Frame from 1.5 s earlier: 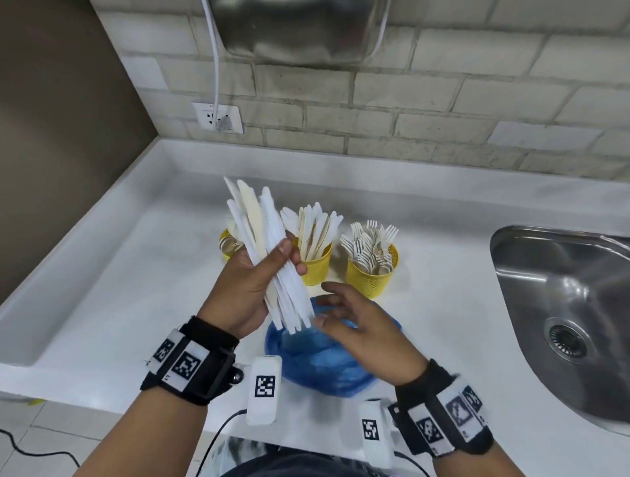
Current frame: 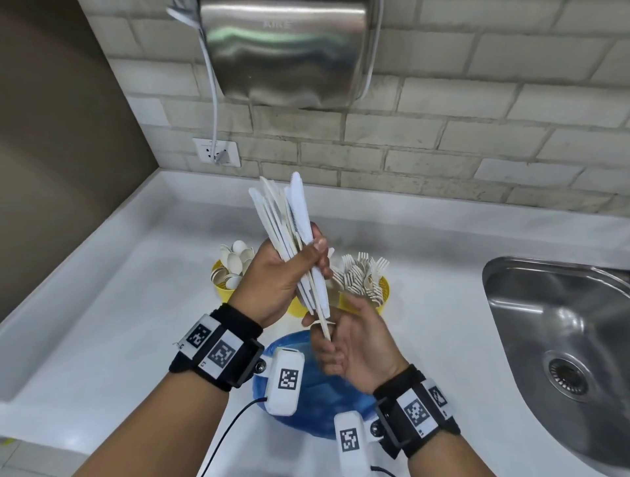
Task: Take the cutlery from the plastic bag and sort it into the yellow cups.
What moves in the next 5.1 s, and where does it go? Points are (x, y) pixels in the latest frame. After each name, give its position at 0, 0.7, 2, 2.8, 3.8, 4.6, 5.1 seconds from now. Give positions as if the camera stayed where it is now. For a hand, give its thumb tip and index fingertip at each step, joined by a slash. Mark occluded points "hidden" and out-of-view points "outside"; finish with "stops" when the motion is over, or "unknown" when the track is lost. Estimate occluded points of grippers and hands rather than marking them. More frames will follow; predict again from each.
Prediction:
bunch of white plastic knives: (296, 251) (325, 272) (312, 270) (320, 270) (316, 273) stops
left hand: (323, 242)/(322, 245) (347, 293)/(355, 280) (328, 282)/(336, 275) (331, 286)/(339, 278) (329, 287)/(337, 275) (330, 286)/(338, 278) (330, 294)/(338, 292)
right hand: (331, 291)/(305, 320) (336, 278)/(312, 264) (344, 256)/(340, 253) (343, 251)/(339, 255) (343, 250)/(335, 259) (361, 238)/(345, 251) (349, 228)/(344, 237)

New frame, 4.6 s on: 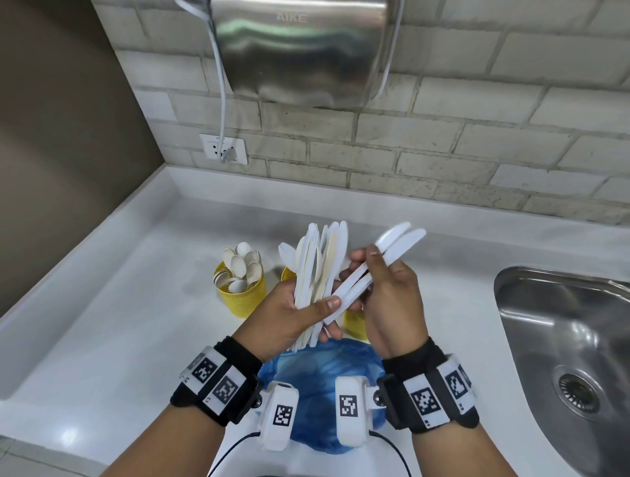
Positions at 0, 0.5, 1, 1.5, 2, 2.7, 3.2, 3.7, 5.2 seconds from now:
bunch of white plastic knives: (321, 282) (322, 287) (321, 286) (322, 287) (324, 292) (328, 289) (363, 274) (456, 257) (392, 250)
left hand: (338, 298)/(347, 289) (338, 307)/(346, 304) (338, 310)/(345, 305) (337, 312)/(344, 308) (336, 317)/(346, 312) (335, 310)/(342, 306) (337, 314)/(341, 314) (335, 314)/(342, 312) (335, 297)/(343, 295)
right hand: (372, 247)/(355, 261) (360, 238)/(355, 247) (353, 246)/(360, 253) (357, 247)/(357, 252) (368, 248)/(360, 249) (377, 239)/(372, 254) (381, 237)/(370, 250) (479, 238)/(467, 238) (362, 248)/(357, 264)

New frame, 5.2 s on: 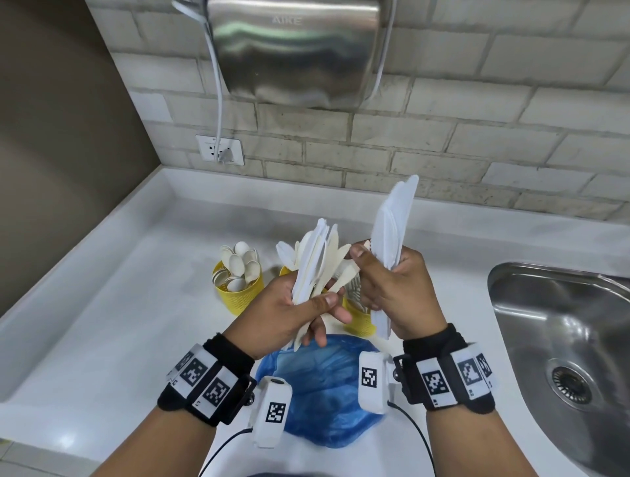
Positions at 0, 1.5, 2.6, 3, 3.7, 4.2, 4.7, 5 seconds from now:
bunch of white plastic knives: (388, 246) (391, 239) (386, 226) (405, 219) (399, 239) (478, 229) (384, 239) (394, 234)
small bunch of white plastic spoons: hidden hidden (323, 282) (324, 280) (333, 274) (314, 256) (306, 251) (309, 252)
left hand: (333, 292)/(341, 290) (336, 293)/(340, 299) (344, 308)/(358, 307) (340, 304)/(355, 298) (340, 282)/(349, 289) (326, 269)/(319, 265) (314, 271)/(304, 247) (315, 273)/(307, 248)
right hand: (358, 245)/(354, 260) (351, 245)/(354, 253) (350, 235)/(344, 239) (362, 220)/(365, 234) (361, 231)/(354, 255) (435, 208)/(433, 229) (339, 240)/(343, 250) (353, 232)/(354, 226)

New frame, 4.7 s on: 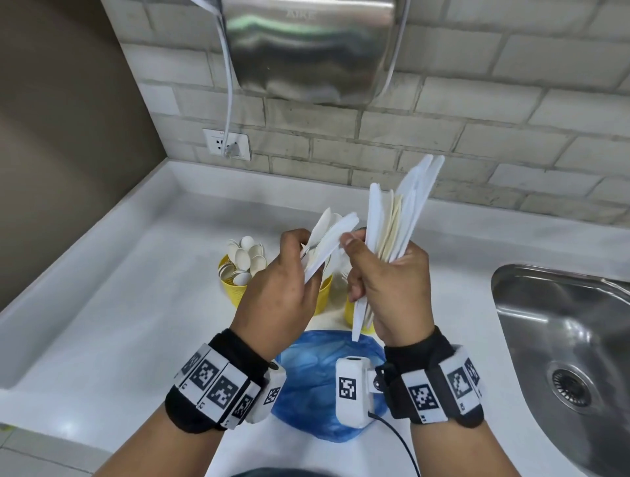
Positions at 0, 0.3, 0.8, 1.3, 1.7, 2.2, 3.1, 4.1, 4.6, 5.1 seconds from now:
bunch of white plastic knives: (394, 236) (405, 232) (406, 226) (406, 235) (430, 250) (433, 241) (414, 249) (354, 260) (393, 237) (376, 232)
small bunch of white plastic spoons: (315, 246) (318, 247) (322, 247) (322, 245) (315, 245) (325, 243) (318, 245) (304, 292) (299, 269) (319, 253)
left hand: (322, 266)/(313, 242) (323, 269)/(316, 243) (325, 272)/(318, 242) (329, 272)/(322, 242) (342, 281)/(320, 243) (325, 258)/(331, 239) (328, 255)/(325, 273) (317, 256)/(342, 250) (305, 248)/(308, 276) (315, 249)/(325, 275)
right hand: (349, 236)/(352, 246) (362, 228)/(364, 222) (365, 230)/(368, 232) (360, 237)/(366, 247) (422, 227)/(410, 227) (393, 222)/(401, 227) (393, 227)/(379, 235) (314, 253)/(322, 244) (349, 229)/(351, 235) (342, 238)/(343, 255)

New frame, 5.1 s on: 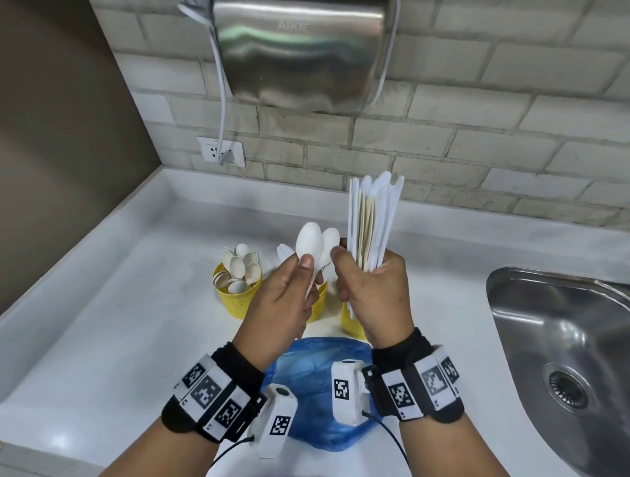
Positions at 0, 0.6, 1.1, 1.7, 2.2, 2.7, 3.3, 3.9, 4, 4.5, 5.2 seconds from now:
bunch of white plastic knives: (369, 239) (356, 241) (340, 248) (372, 247) (370, 250) (367, 254) (368, 258) (365, 253) (372, 247) (327, 247) (301, 267)
small bunch of white plastic spoons: (313, 261) (320, 254) (299, 259) (238, 257) (244, 259) stops
left hand: (308, 257)/(319, 283) (312, 271)/(319, 248) (304, 271)/(310, 250) (240, 258)/(232, 236) (227, 261)/(241, 232) (232, 267)/(240, 247) (254, 261)/(265, 254) (244, 234)/(231, 224) (249, 222)/(243, 209) (301, 249)/(331, 247) (329, 258)/(326, 262)
right hand: (336, 246)/(336, 262) (325, 250)/(333, 265) (317, 258)/(321, 250) (342, 250)/(353, 251) (340, 256)/(351, 244) (337, 259)/(340, 249) (338, 262)/(339, 256) (337, 258)/(337, 268) (340, 247)/(337, 263) (288, 254)/(292, 262) (282, 306)/(279, 291)

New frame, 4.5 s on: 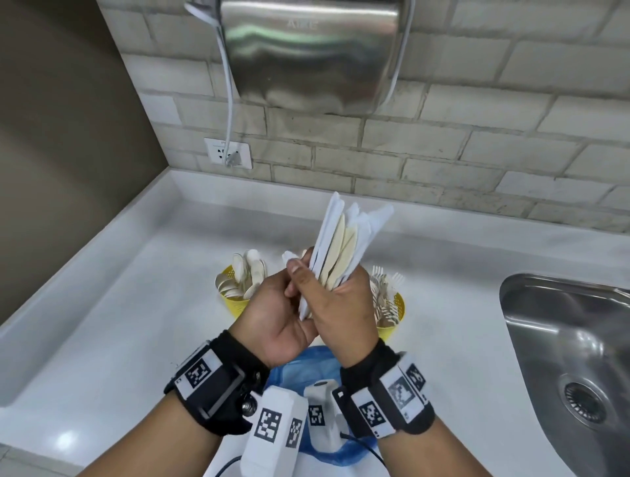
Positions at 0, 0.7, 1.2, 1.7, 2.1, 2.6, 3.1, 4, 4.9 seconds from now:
bunch of white plastic knives: (336, 256) (309, 277) (319, 252) (331, 258) (330, 244) (329, 241) (341, 245) (308, 271) (305, 277)
left hand: (308, 258)/(340, 255) (338, 268)/(335, 273) (342, 256)/(341, 275) (352, 282)/(340, 293) (336, 277)/(330, 253) (324, 269)/(325, 255) (317, 290)/(293, 259) (306, 306)/(305, 305) (268, 263)/(255, 232)
right hand: (295, 264)/(299, 272) (289, 317)/(286, 301) (289, 326)/(287, 303) (306, 228)/(318, 230) (339, 200)/(345, 212) (309, 208)/(324, 226) (348, 219)/(349, 229) (292, 258)/(313, 240) (309, 266)/(317, 237)

